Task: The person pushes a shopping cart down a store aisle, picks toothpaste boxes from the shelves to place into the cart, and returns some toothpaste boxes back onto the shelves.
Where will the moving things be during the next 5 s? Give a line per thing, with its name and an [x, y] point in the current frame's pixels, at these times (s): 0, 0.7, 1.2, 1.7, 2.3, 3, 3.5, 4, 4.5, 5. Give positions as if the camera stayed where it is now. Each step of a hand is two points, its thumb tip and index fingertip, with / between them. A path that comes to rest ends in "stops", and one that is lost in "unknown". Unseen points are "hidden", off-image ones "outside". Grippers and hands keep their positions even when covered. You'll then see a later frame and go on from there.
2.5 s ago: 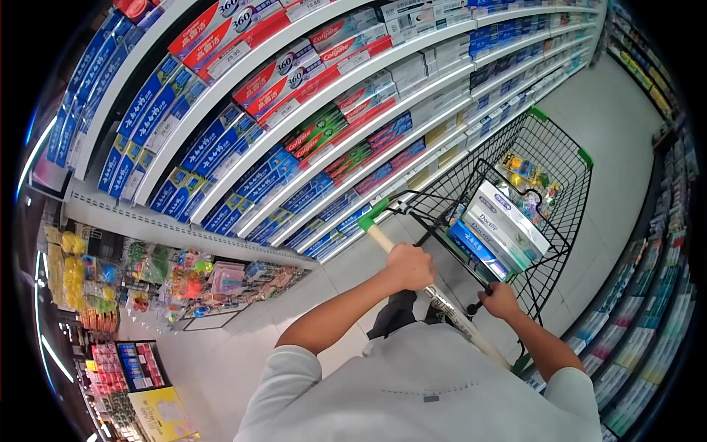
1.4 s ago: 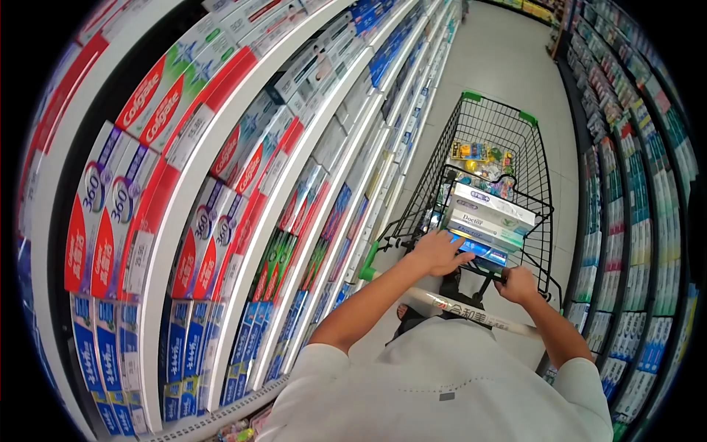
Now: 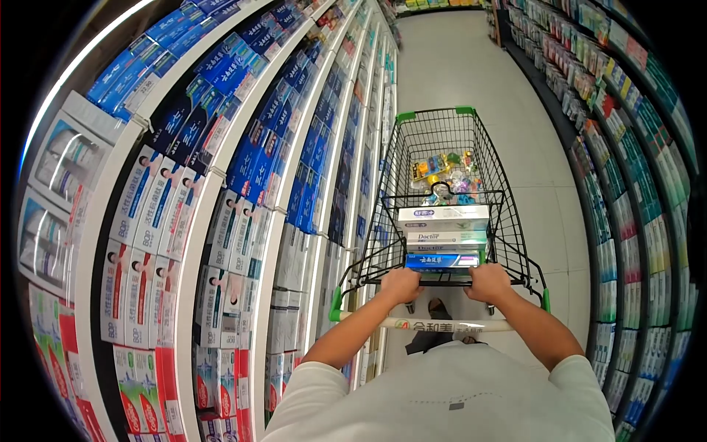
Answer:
black wire shopping cart with green trim: [442, 208] [437, 155] [433, 119] [430, 100] [425, 84] [420, 72] stops
blue toothpaste box: [442, 261] [442, 261] [442, 261] [442, 261] [442, 261] [442, 261] [419, 78] [412, 60] [352, 45] [319, 47]
left hand: [422, 289]/[413, 285] [415, 196]/[410, 196] [416, 144]/[413, 144] [414, 116]/[411, 116] [411, 96]/[408, 98] [403, 70]/[397, 77] [408, 77]/[405, 80] [399, 63]/[390, 60] [345, 49]/[333, 50] [318, 52]/[310, 55]
right hand: [468, 290]/[476, 279] [458, 194]/[466, 188] [455, 142]/[463, 138] [448, 111]/[454, 108] [440, 92]/[446, 89] [435, 63]/[441, 68] [433, 77]/[442, 81] [422, 57]/[431, 63] [364, 36]/[367, 38] [329, 34]/[330, 37]

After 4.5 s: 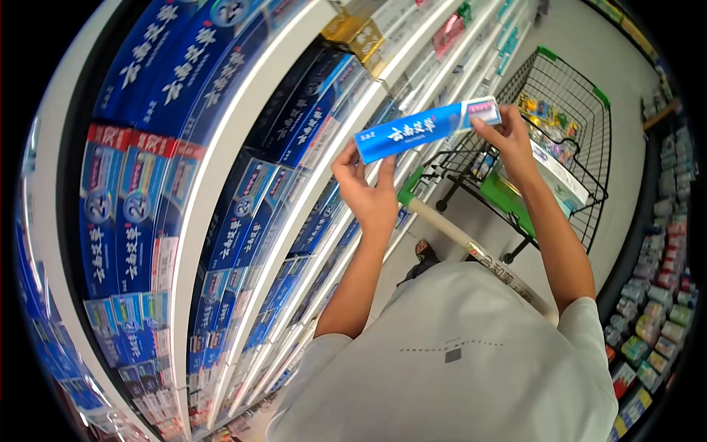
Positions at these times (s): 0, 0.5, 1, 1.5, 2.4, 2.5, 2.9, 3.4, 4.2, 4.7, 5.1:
black wire shopping cart with green trim: [530, 155] [530, 155] [530, 155] [530, 155] [530, 155] [530, 155] [530, 155] [554, 148] [566, 108] [567, 86] [567, 86]
blue toothpaste box: [428, 128] [333, 95] [306, 96] [298, 96] stops
white and green Doctor toothpaste box: [549, 192] [549, 192] [549, 192] [549, 192] [549, 192] [549, 192] [549, 192] [549, 192] [573, 112] [583, 104] [572, 114]
left hand: [391, 156]/[356, 144] [301, 159]/[281, 157] [282, 165]/[275, 164] [273, 165]/[278, 181] [441, 152]/[430, 163] [470, 165]/[459, 171] [514, 168]/[505, 163] [517, 172]/[508, 157] [540, 120]/[535, 106] [560, 86]/[539, 97] [551, 105]/[539, 101]
right hand: [476, 120]/[486, 113] [370, 71]/[385, 52] [343, 64]/[356, 45] [327, 68]/[348, 41] [509, 158]/[511, 158] [542, 183]/[543, 184] [575, 214]/[578, 215] [586, 207]/[586, 204] [583, 142]/[585, 144] [597, 120]/[597, 138] [585, 137]/[590, 143]

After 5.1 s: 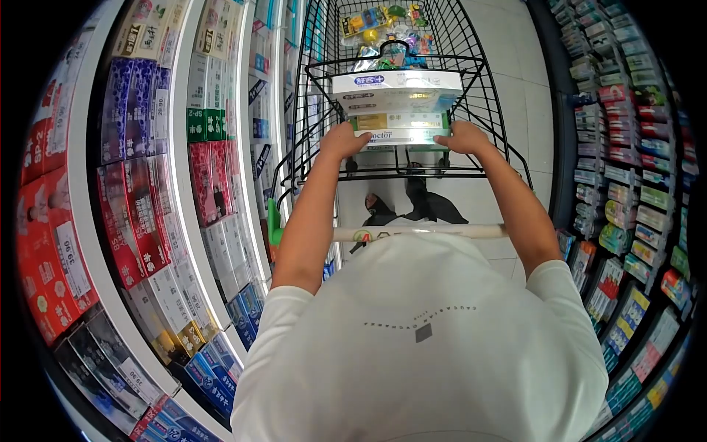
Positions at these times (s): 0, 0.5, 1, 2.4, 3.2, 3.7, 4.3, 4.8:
gold and white toothpaste box: [400, 120] [397, 115] [228, 192] [167, 331] [160, 327] stops
white and green Doctor toothpaste box: [402, 137] [390, 117] stops
left hand: [372, 138]/[357, 134] [364, 130]/[357, 126] [225, 239]/[204, 235] [187, 360]/[193, 360] [193, 374]/[190, 386] [201, 356]/[188, 370] [198, 363]/[188, 381] [280, 233]/[266, 230]
right hand: [437, 143]/[450, 133] [430, 126]/[446, 119] [261, 175]/[272, 149] [146, 303]/[138, 283] [159, 293]/[169, 278] [184, 281]/[195, 271] [209, 255]/[223, 247] [344, 160]/[356, 157]

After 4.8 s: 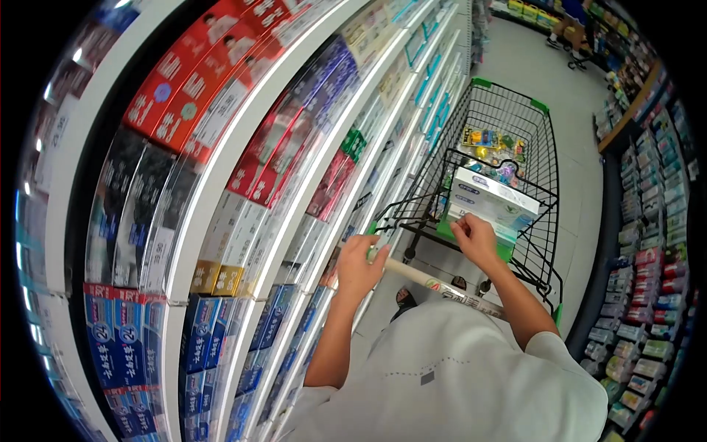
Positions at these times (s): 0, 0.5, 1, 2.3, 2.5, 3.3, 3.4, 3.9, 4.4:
black wire shopping cart with green trim: [494, 186] [496, 179] [505, 163] [511, 88] [514, 79] [514, 55] [514, 52] [512, 42] [510, 42]
left hand: [386, 248]/[376, 240] [460, 234]/[443, 227] [471, 231]/[460, 216] [485, 98]/[482, 99] [491, 89]/[487, 89] [494, 57]/[492, 58] [494, 54]/[492, 55] [494, 43]/[491, 43] [499, 38]/[494, 37]
right hand: [454, 225]/[461, 229] [502, 245]/[510, 245] [507, 220]/[513, 227] [523, 104]/[526, 111] [525, 94]/[529, 101] [523, 63]/[527, 68] [522, 61]/[527, 66] [517, 48]/[522, 52] [524, 46]/[526, 51]

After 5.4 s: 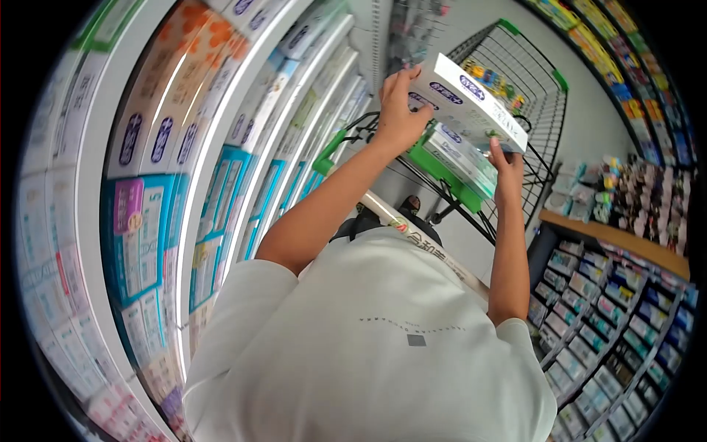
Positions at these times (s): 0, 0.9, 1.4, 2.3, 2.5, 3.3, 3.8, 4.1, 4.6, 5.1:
black wire shopping cart with green trim: [481, 127] [481, 127] [481, 127] [481, 127] [481, 127] [474, 144] [476, 168] [481, 193] [487, 225] [495, 245]
large white toothpaste box with purple logo: [468, 103] [269, 99] [260, 98] [239, 129] hidden hidden hidden hidden hidden hidden
left hand: [427, 107]/[416, 71] [273, 151]/[232, 152] [274, 149]/[242, 153] [268, 147]/[238, 150] [285, 152]/[279, 147] [426, 184]/[428, 159] [408, 212]/[402, 201] [408, 228]/[405, 218] [414, 249]/[412, 235] [423, 259]/[424, 246]
right hand: [493, 140]/[500, 137] [296, 78]/[294, 53] [285, 77]/[288, 52] [276, 74]/[285, 47] [300, 79]/[312, 50] [469, 188]/[473, 195] [453, 224]/[455, 228] [458, 249]/[454, 254] [457, 270]/[455, 279] [461, 281]/[458, 287]

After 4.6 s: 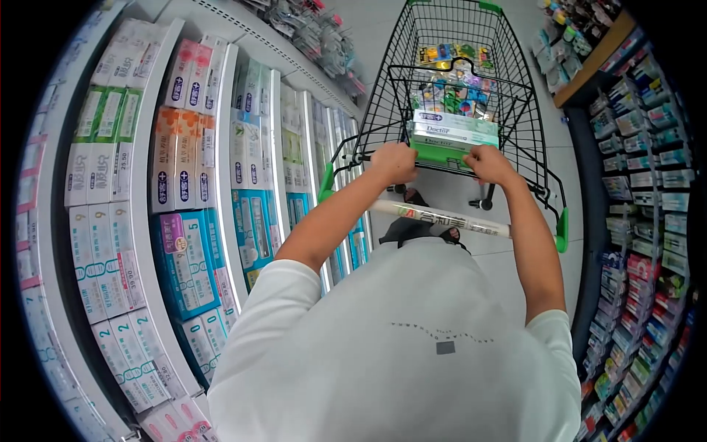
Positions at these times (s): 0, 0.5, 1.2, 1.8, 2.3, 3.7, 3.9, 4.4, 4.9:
black wire shopping cart with green trim: [455, 105] [475, 112] [483, 119] [439, 48] stops
green and white toothpaste box with purple logo: [456, 122] [456, 122] [456, 122] [475, 137] [472, 125] [379, 45] [348, 54] [287, 80] [274, 84]
left hand: [416, 169]/[408, 161] [430, 172]/[423, 163] [430, 177]/[423, 167] [442, 121]/[428, 125] [435, 105]/[429, 109] [339, 57]/[306, 53] [312, 63]/[282, 67] [251, 89]/[245, 101] [241, 102]/[246, 102]
right hand: [465, 158]/[474, 170] [479, 167]/[485, 177] [498, 174]/[503, 176] [511, 151]/[519, 151] [495, 126]/[505, 129] [371, 8]/[383, 5] [336, 13]/[345, 9] [280, 40]/[285, 33] [260, 47]/[262, 39]

